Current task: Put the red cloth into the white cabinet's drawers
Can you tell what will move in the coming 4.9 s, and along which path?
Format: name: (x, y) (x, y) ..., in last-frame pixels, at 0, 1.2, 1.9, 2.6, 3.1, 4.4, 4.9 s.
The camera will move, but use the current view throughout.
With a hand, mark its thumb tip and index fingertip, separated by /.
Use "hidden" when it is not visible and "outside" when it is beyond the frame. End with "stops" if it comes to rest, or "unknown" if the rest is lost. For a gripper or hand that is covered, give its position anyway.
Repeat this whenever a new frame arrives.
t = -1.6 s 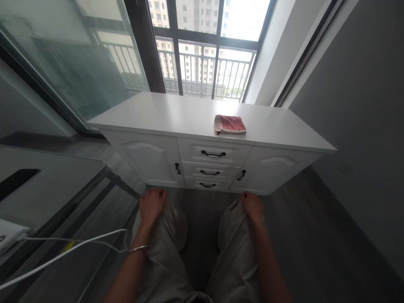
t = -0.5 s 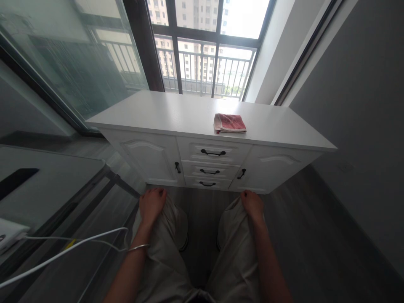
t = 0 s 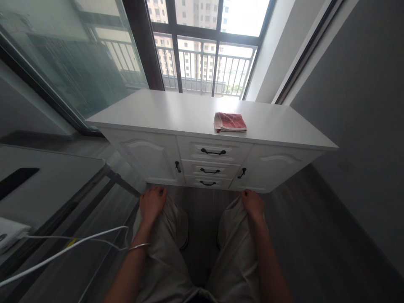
white drawer with black handle: (213, 151) (213, 151) (214, 150) (214, 151) (213, 163) (212, 189) (211, 189)
left hand: (165, 190)/(164, 192) (169, 186)/(168, 188) (219, 158)/(218, 154) (222, 154)/(219, 156) (221, 168)/(219, 170) (220, 199)/(221, 198) (209, 202)/(215, 199)
right hand: (244, 192)/(243, 196) (244, 192)/(243, 196) (244, 192)/(243, 196) (245, 191)/(244, 196) (244, 191)/(243, 196) (256, 196)/(253, 198) (269, 183)/(262, 187)

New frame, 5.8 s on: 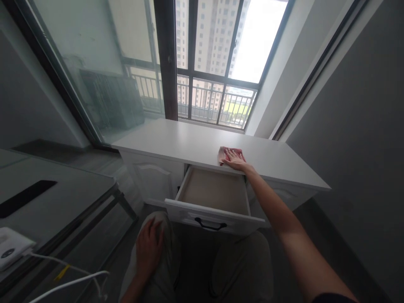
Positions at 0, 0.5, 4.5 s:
red cloth: (231, 156) (230, 163) (212, 205)
right hand: (221, 160)/(225, 150) (231, 173)/(223, 158) (203, 215)/(205, 214)

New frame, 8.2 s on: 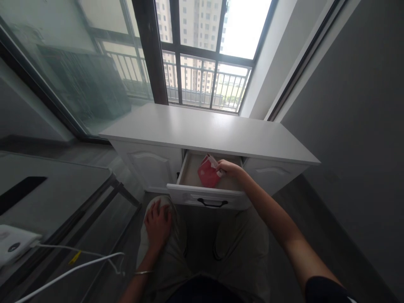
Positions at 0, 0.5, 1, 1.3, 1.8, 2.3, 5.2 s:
red cloth: (210, 173) (191, 166) (190, 177) (184, 182) (184, 183) (187, 183) (219, 166)
right hand: (215, 171)/(212, 170) (183, 157)/(183, 161) (186, 172)/(184, 171) (186, 188)/(184, 191) (185, 190)/(182, 193) (191, 191)/(188, 195) (215, 175)/(214, 176)

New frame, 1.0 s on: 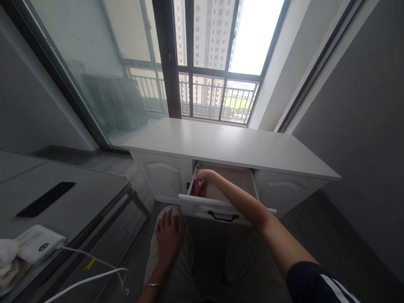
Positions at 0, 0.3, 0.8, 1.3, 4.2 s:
red cloth: (200, 188) (194, 192) (195, 193) (197, 194) (229, 177)
right hand: (196, 182)/(194, 181) (196, 198)/(194, 202) (195, 200)/(193, 203) (201, 201)/(198, 206) (224, 186)/(224, 188)

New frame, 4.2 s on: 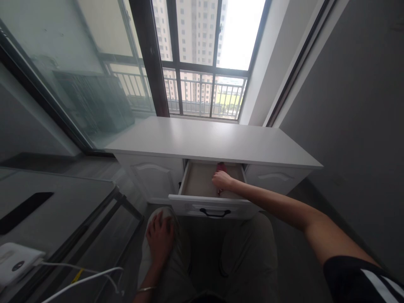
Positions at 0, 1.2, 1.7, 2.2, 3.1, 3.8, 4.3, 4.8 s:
red cloth: (220, 174) hidden hidden hidden (265, 188) (261, 195) (261, 198) (265, 197)
white drawer with black handle: (215, 208) (215, 208) (215, 208) (215, 208) (215, 208) (215, 208) (214, 209) (214, 197)
left hand: (169, 223)/(169, 219) (172, 222)/(171, 218) (171, 223)/(170, 219) (172, 223)/(171, 219) (171, 223)/(170, 219) (195, 230)/(196, 224) (225, 219)/(224, 217) (223, 204)/(222, 204)

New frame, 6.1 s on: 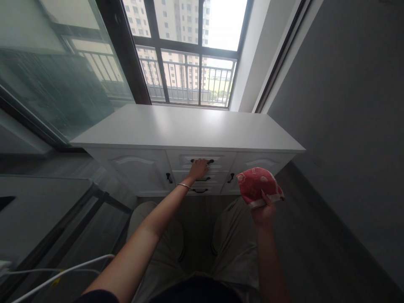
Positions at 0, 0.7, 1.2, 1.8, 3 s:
red cloth: (259, 186) (262, 188) (266, 192) (264, 194) hidden
white drawer with black handle: (202, 178) (202, 178) (200, 178) (200, 184) (199, 212)
left hand: (208, 168)/(209, 164) (207, 181)/(210, 175) (205, 188)/(205, 180) (205, 195)/(205, 187) (197, 225)/(202, 217)
right hand: (261, 192)/(267, 184) (264, 194)/(270, 185) (269, 198)/(274, 190) (267, 200)/(271, 191) unknown

